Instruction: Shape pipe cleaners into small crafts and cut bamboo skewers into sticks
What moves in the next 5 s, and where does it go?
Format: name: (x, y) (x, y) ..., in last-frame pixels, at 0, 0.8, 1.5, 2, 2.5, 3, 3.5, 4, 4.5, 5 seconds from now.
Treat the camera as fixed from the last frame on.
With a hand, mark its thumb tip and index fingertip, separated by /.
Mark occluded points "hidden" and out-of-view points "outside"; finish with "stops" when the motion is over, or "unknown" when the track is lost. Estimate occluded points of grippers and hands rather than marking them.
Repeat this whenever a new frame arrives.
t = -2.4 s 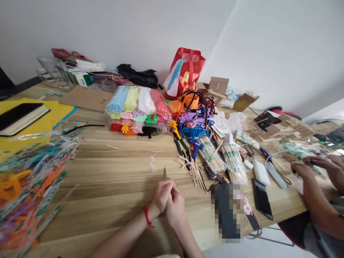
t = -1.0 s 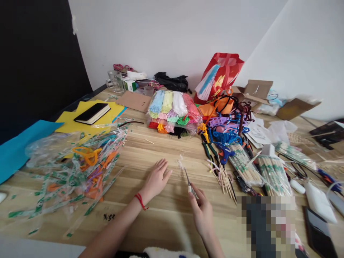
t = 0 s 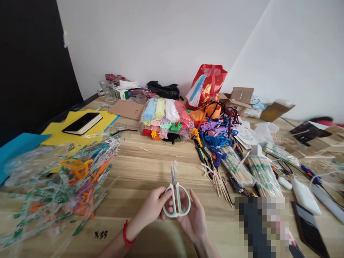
white-handled scissors: (175, 191) (174, 181) (163, 170) (165, 174) (164, 174) (162, 172) (164, 174) stops
left hand: (174, 190)/(172, 200) (165, 182)/(171, 174) (158, 176)/(162, 174) (160, 179)/(164, 177) (158, 177)/(163, 177) (158, 177)/(162, 176) (158, 178)/(163, 178) (158, 179)/(163, 179) (157, 177)/(162, 176) (158, 178)/(162, 179)
right hand: (186, 191)/(175, 190) (168, 192)/(166, 180) (191, 178)/(189, 171) (208, 171)/(207, 168) (216, 178)/(216, 177) (211, 173)/(215, 177) (217, 177)/(219, 179) (219, 165)/(217, 167) (214, 155)/(214, 160) (210, 164)/(210, 168)

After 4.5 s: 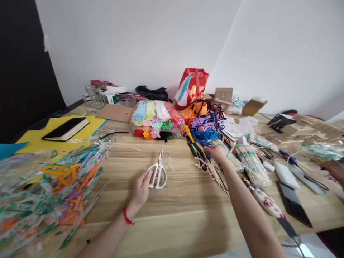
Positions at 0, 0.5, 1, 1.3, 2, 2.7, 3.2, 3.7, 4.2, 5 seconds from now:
white-handled scissors: (159, 168) (161, 169) (160, 168) (159, 168) (164, 174) (169, 179) (169, 177) (165, 174) (160, 171) (160, 172)
dark bent pipe cleaner: hidden hidden (220, 136) (190, 146) (171, 163) (179, 159) (176, 159) (173, 164) (183, 154) (180, 159)
left hand: (152, 172)/(157, 172) (154, 173)/(158, 175) (153, 172)/(158, 174) (151, 173)/(157, 172) (154, 177)/(162, 179) (158, 182)/(167, 183) (158, 180)/(165, 180) (154, 175)/(161, 175) (148, 171)/(156, 173) (150, 171)/(155, 173)
right hand: (205, 147)/(206, 152) (202, 157)/(203, 161) (221, 137)/(223, 135) (196, 143)/(195, 144) (178, 169)/(172, 161) (174, 166)/(174, 170) (178, 162)/(170, 159) (175, 164)/(170, 162) (186, 159)/(186, 156) (179, 163)/(176, 160)

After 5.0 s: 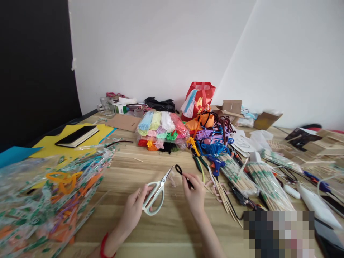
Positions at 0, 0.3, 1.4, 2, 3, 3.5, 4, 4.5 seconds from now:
white-handled scissors: (160, 188) (162, 190) (162, 192) (163, 193) (151, 184) (151, 188) (140, 177) (146, 179)
dark bent pipe cleaner: (183, 175) (186, 175) (176, 181) (175, 177) (181, 173) (180, 174) (179, 173) (182, 172)
left hand: (149, 186)/(155, 189) (150, 187)/(157, 189) (152, 194)/(158, 191) (153, 196)/(159, 193) (137, 180)/(142, 197) (148, 200)/(158, 202) (148, 192)/(152, 180) (147, 194)/(156, 187)
right hand: (182, 180)/(178, 176) (186, 177)/(184, 176) (177, 183)/(176, 186) (176, 182)/(175, 186) (183, 176)/(182, 179) (182, 177)/(181, 179) (181, 177)/(181, 179) (185, 176)/(184, 176)

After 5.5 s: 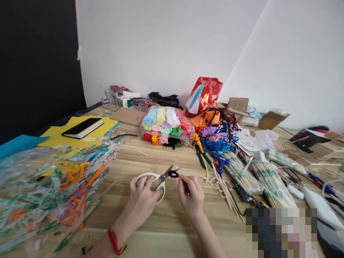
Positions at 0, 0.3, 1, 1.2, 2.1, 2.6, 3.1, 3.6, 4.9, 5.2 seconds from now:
white-handled scissors: (160, 180) (160, 179) (162, 180) (162, 181) (162, 183) (163, 185) (163, 186) stops
dark bent pipe cleaner: (178, 177) (195, 170) (193, 171) (180, 176) (180, 174) (188, 175) (182, 176) stops
left hand: (158, 192)/(163, 191) (157, 192)/(161, 193) (160, 198)/(164, 199) (161, 199)/(165, 200) (160, 197)/(163, 199) (163, 199)/(163, 204) (161, 197)/(163, 200) stops
right hand: (184, 181)/(180, 176) (194, 174)/(192, 170) (192, 174)/(190, 172) (185, 177)/(182, 175) (183, 175)/(181, 178) (189, 176)/(188, 177) (186, 178)/(185, 182) (182, 179)/(180, 182) stops

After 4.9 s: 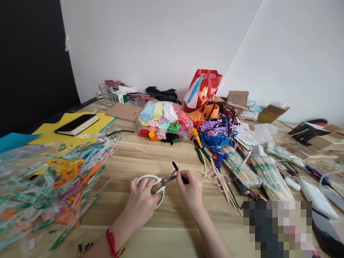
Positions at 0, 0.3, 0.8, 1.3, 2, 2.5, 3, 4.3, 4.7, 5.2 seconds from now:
white-handled scissors: (162, 183) (162, 183) (162, 184) (158, 178) (160, 188) (164, 189) stops
dark bent pipe cleaner: (178, 171) (179, 171) (179, 170) (198, 160) (178, 175) (186, 168) (185, 166) (185, 165) (187, 166) (190, 166)
left hand: (158, 195)/(161, 197) (158, 195)/(161, 197) (159, 195)/(161, 196) (162, 194)/(163, 197) (139, 187)/(144, 206) (147, 193)/(153, 208) (159, 198)/(161, 208) (157, 204)/(160, 212) (159, 206)/(161, 214) (164, 206)/(167, 207)
right hand: (180, 173)/(179, 176) (180, 173)/(179, 176) (180, 173)/(179, 176) (199, 166)/(198, 167) (179, 175)/(178, 177) (190, 172)/(187, 169) (191, 172)/(186, 168) (190, 171)/(187, 168) (191, 169)/(187, 168) (193, 169)/(191, 167)

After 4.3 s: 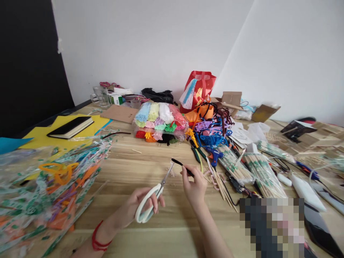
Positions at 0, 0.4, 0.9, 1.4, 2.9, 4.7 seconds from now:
dark bent pipe cleaner: (181, 165) (183, 166) (185, 166) (177, 166) (177, 165) (157, 192)
left hand: (152, 204)/(156, 212) (154, 206)/(157, 214) (160, 206)/(163, 207) (162, 207)/(162, 208) (159, 197)/(166, 196) (213, 159)/(211, 156)
right hand: (185, 171)/(182, 168) (186, 169)/(183, 168) (188, 168)/(186, 166) (185, 172)/(180, 167) (180, 167)/(176, 170) (147, 189)/(147, 190)

